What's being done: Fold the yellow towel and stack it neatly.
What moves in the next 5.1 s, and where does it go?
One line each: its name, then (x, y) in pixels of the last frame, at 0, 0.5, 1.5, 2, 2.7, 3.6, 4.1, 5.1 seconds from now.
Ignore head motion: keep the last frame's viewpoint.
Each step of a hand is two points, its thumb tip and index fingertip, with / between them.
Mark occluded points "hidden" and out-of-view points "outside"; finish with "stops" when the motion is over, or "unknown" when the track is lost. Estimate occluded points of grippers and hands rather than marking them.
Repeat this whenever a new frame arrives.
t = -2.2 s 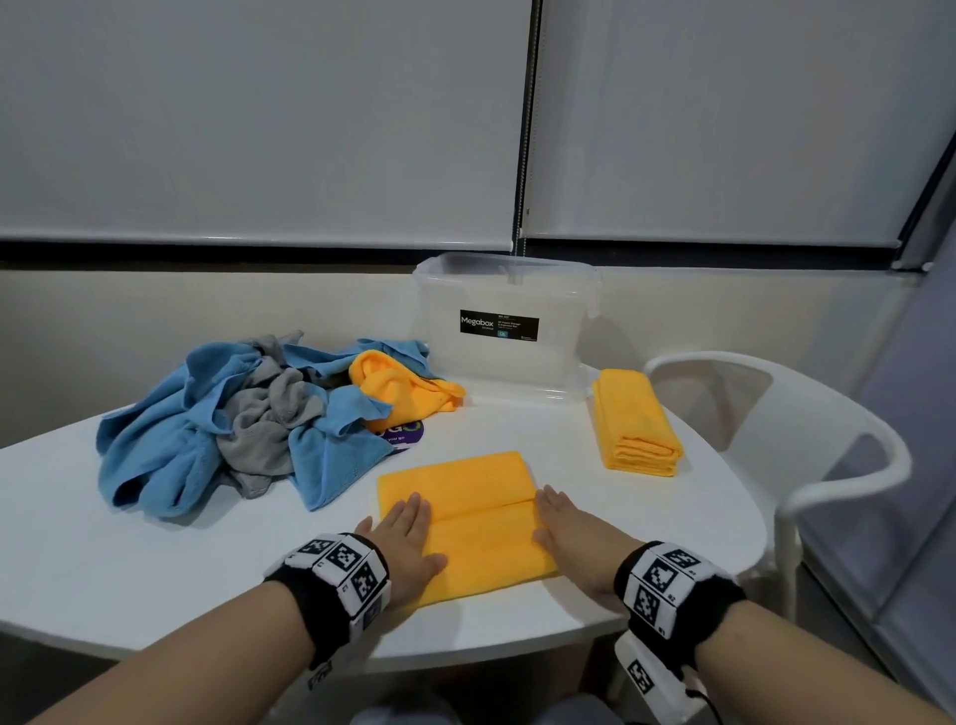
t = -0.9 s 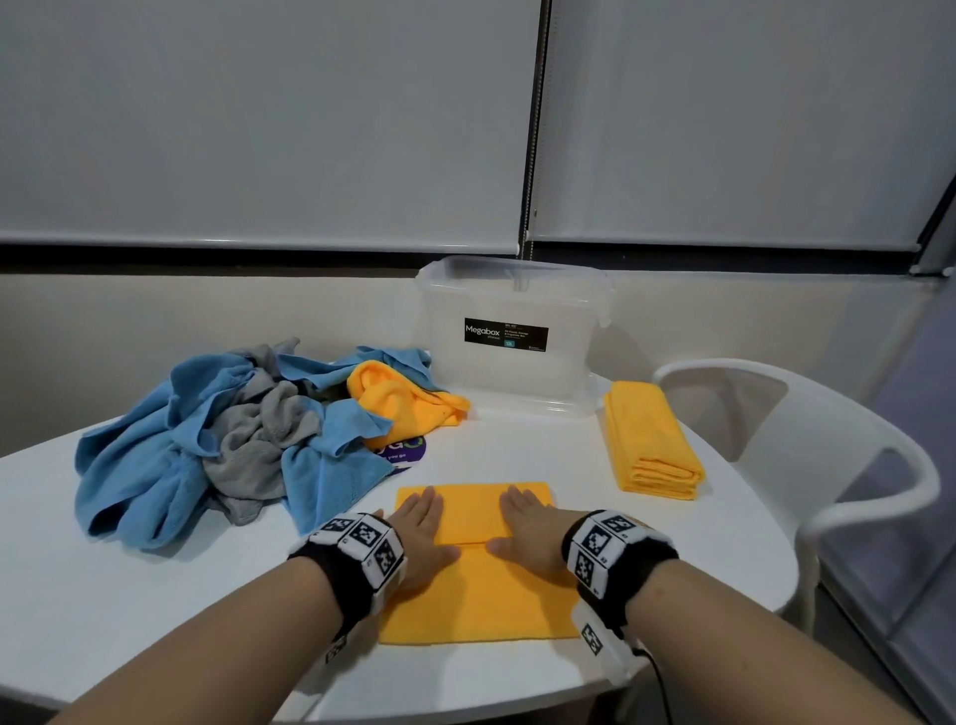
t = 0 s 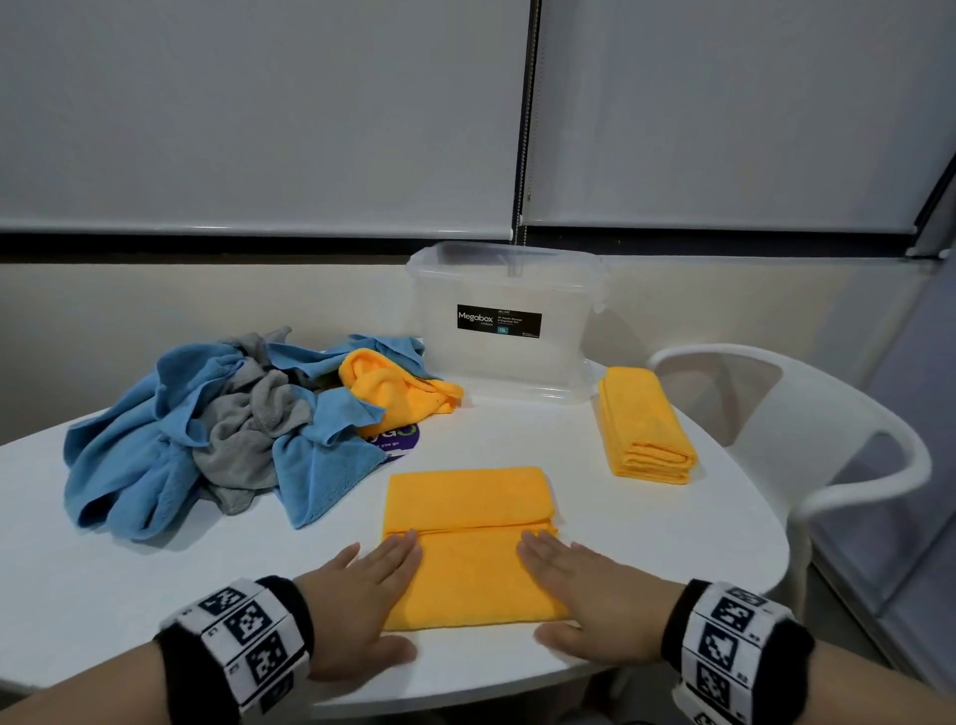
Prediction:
yellow towel: (471, 544) (473, 579) (469, 529) (471, 525) (471, 517) (483, 510) (492, 547) (666, 372)
left hand: (423, 645)/(426, 544) (390, 629)/(403, 605) (396, 491)/(386, 482) (390, 490)/(387, 494) (396, 485)/(392, 490) (482, 532)/(455, 484) (460, 526)/(461, 509) (634, 407)/(621, 397)
right hand: (540, 632)/(519, 545) (563, 555)/(570, 574) (547, 504)/(542, 500) (552, 499)/(551, 496) (556, 517)/(556, 518) (491, 534)/(506, 483) (524, 556)/(521, 489) (663, 421)/(670, 393)

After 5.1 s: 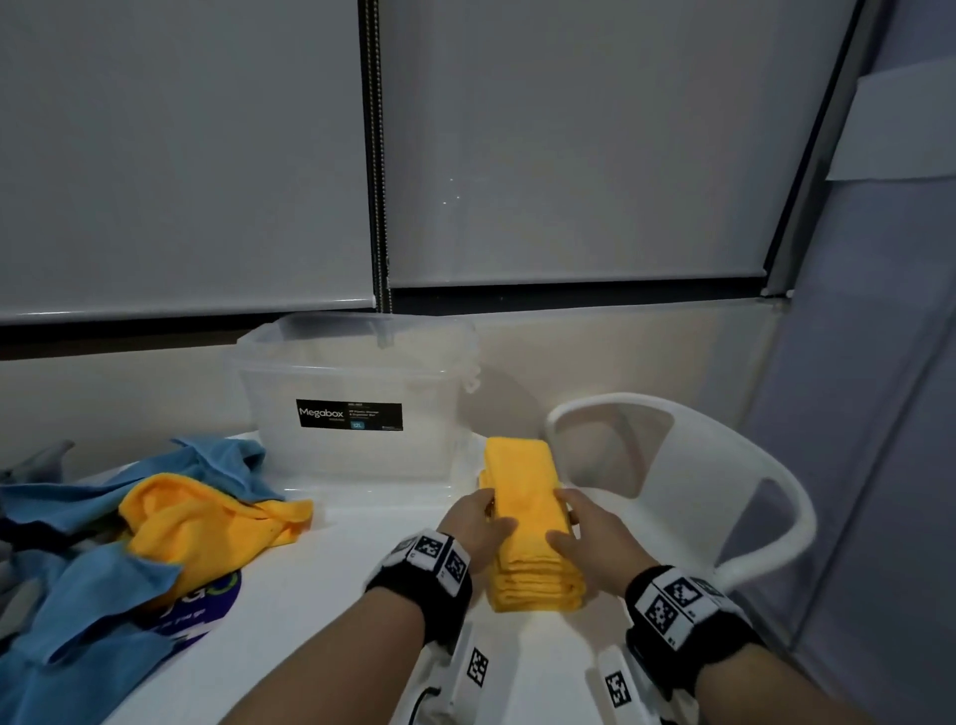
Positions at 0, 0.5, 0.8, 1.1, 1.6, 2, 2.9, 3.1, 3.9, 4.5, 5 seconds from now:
yellow towel: (527, 501) (527, 504) (525, 491) (518, 493) (424, 621) stops
yellow towel: (202, 528) (202, 528) (202, 528) (202, 528) (202, 528) (197, 531) (170, 473) (198, 531) (313, 664) (237, 617) outside
left hand: (514, 514)/(502, 496) (511, 521)/(488, 503) (511, 518)/(483, 494) (519, 522)/(483, 482) (295, 526)/(304, 515) (173, 569)/(164, 565) (28, 446)/(30, 439) (42, 455)/(49, 437) outside outside unknown
right hand: (546, 531)/(553, 488) (549, 539)/(547, 498) (553, 539)/(560, 488) (551, 525)/(551, 477) (410, 516)/(398, 514) (296, 541)/(287, 526) (327, 288)/(300, 246) (320, 301)/(275, 244) (492, 244)/(561, 259) (525, 333)/(537, 341) (578, 298)/(623, 273)

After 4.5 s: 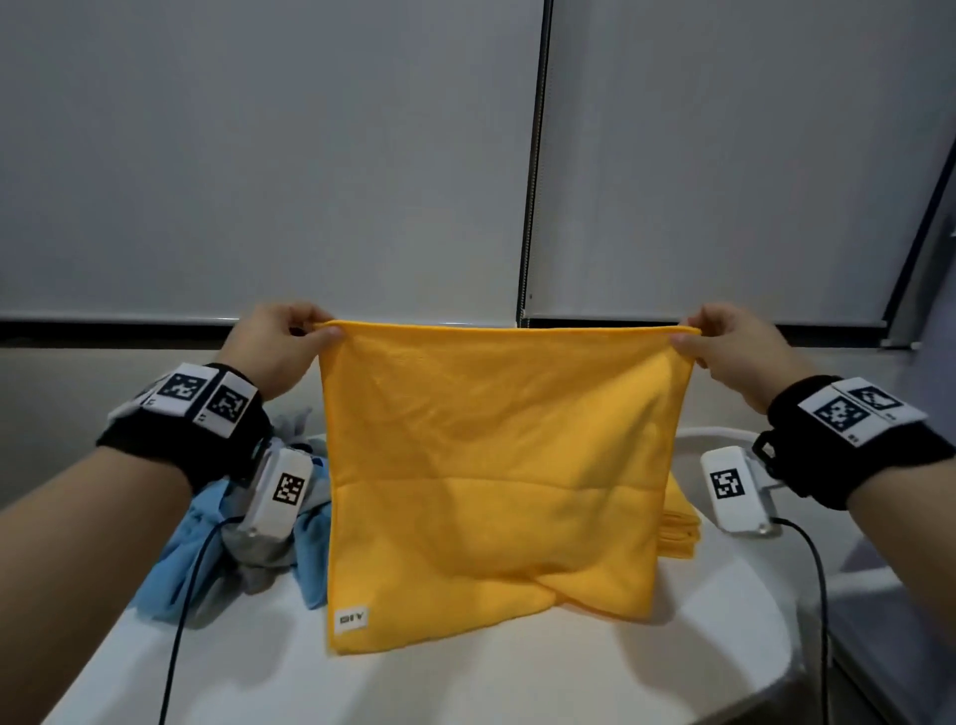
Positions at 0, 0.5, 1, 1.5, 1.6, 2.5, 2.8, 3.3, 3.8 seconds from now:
yellow towel: (497, 478) (488, 427) (478, 532) (467, 574) (470, 585) (465, 591) (463, 588) (482, 563) (488, 565)
left hand: (339, 320)/(339, 328) (265, 277)/(281, 280) (316, 342)/(324, 341) (319, 520)/(327, 517) (315, 573)/(325, 570) (309, 670)/(333, 645) (318, 637)/(333, 634) (323, 487)/(334, 487) (339, 528)/(344, 498)
right hand: (670, 336)/(680, 340) (734, 294)/(745, 293) (648, 347)/(660, 347) (629, 525)/(637, 521) (636, 579)/(649, 574) (626, 608)/(622, 619) (621, 597)/(614, 605) (649, 493)/(635, 485) (639, 499)/(639, 492)

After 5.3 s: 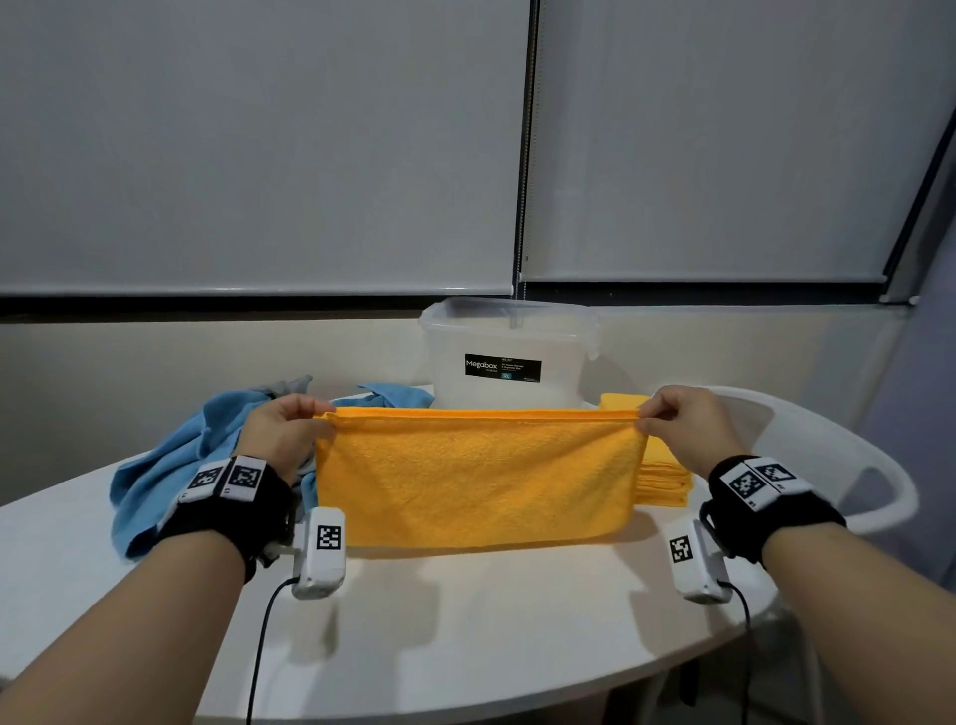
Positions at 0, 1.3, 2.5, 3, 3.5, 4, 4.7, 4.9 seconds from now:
yellow towel: (478, 478) (482, 585) (491, 585) (483, 585) (482, 575) (480, 583) stops
left hand: (333, 433)/(336, 414) (348, 515)/(347, 502) (413, 625)/(399, 513) (419, 620)/(369, 521) (483, 633)/(471, 583) (426, 626)/(382, 572) (351, 557)/(316, 550) (341, 563)/(323, 575)
right hand: (639, 424)/(643, 421) (617, 503)/(609, 486) (560, 582)/(596, 508) (560, 581)/(606, 510) (463, 609)/(490, 563) (590, 601)/(598, 553) (601, 563)/(628, 547) (601, 561)/(622, 551)

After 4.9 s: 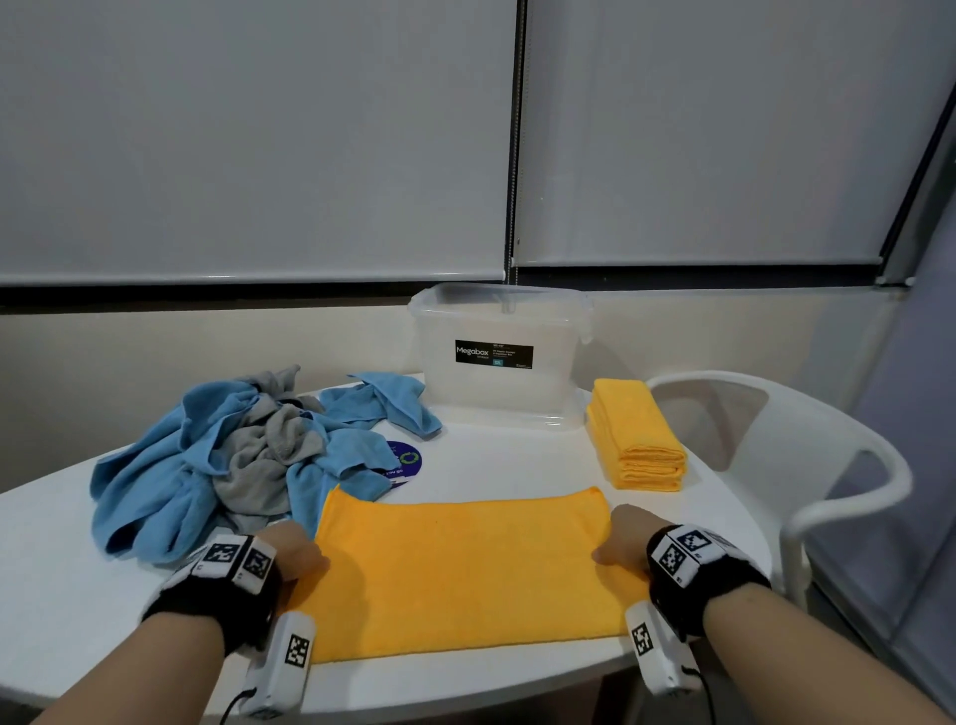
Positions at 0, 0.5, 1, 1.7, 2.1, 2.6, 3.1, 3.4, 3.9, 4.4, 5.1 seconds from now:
yellow towel: (466, 576) (485, 576) (481, 570) (477, 577) (491, 591) (502, 576) (489, 568) (490, 568) (480, 565) (477, 573) (488, 570)
left hand: (327, 555)/(309, 567) (403, 506)/(398, 494) (466, 542)/(457, 522) (479, 558)/(465, 541) (460, 608)/(489, 560) (436, 575)/(432, 580) (410, 563)/(415, 562) (430, 561)/(410, 567) (461, 605)/(439, 541) (469, 544)/(451, 489) (452, 554)/(429, 503)
right hand: (593, 548)/(615, 537) (579, 528)/(582, 522) (498, 542)/(513, 521) (495, 567)/(482, 549) (526, 570)/(498, 579) (554, 534)/(535, 526) (557, 555)/(553, 547) (569, 525)/(554, 533) (503, 597)/(519, 541) (476, 536)/(475, 494) (530, 526)/(533, 490)

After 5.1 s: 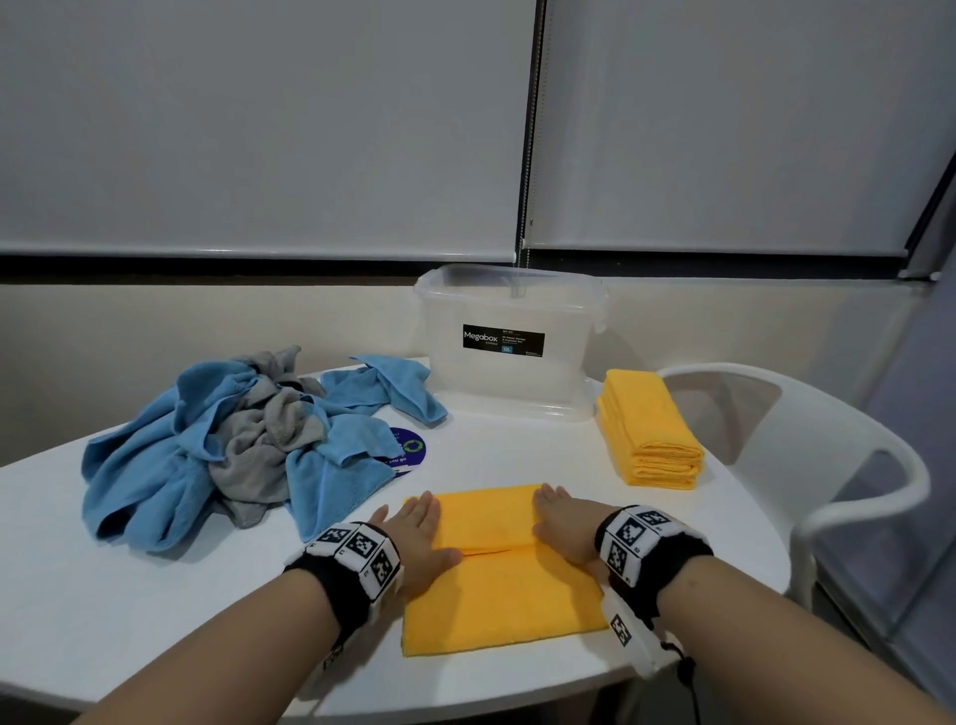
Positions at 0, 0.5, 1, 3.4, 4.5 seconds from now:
left hand: (458, 550)/(434, 495) (486, 657)/(463, 546) (452, 621)/(454, 548) (425, 505)/(413, 498) (484, 545)/(473, 532)
right hand: (539, 523)/(542, 484) (515, 656)/(520, 546) (586, 606)/(526, 540) (552, 519)/(559, 511) (536, 584)/(540, 525)

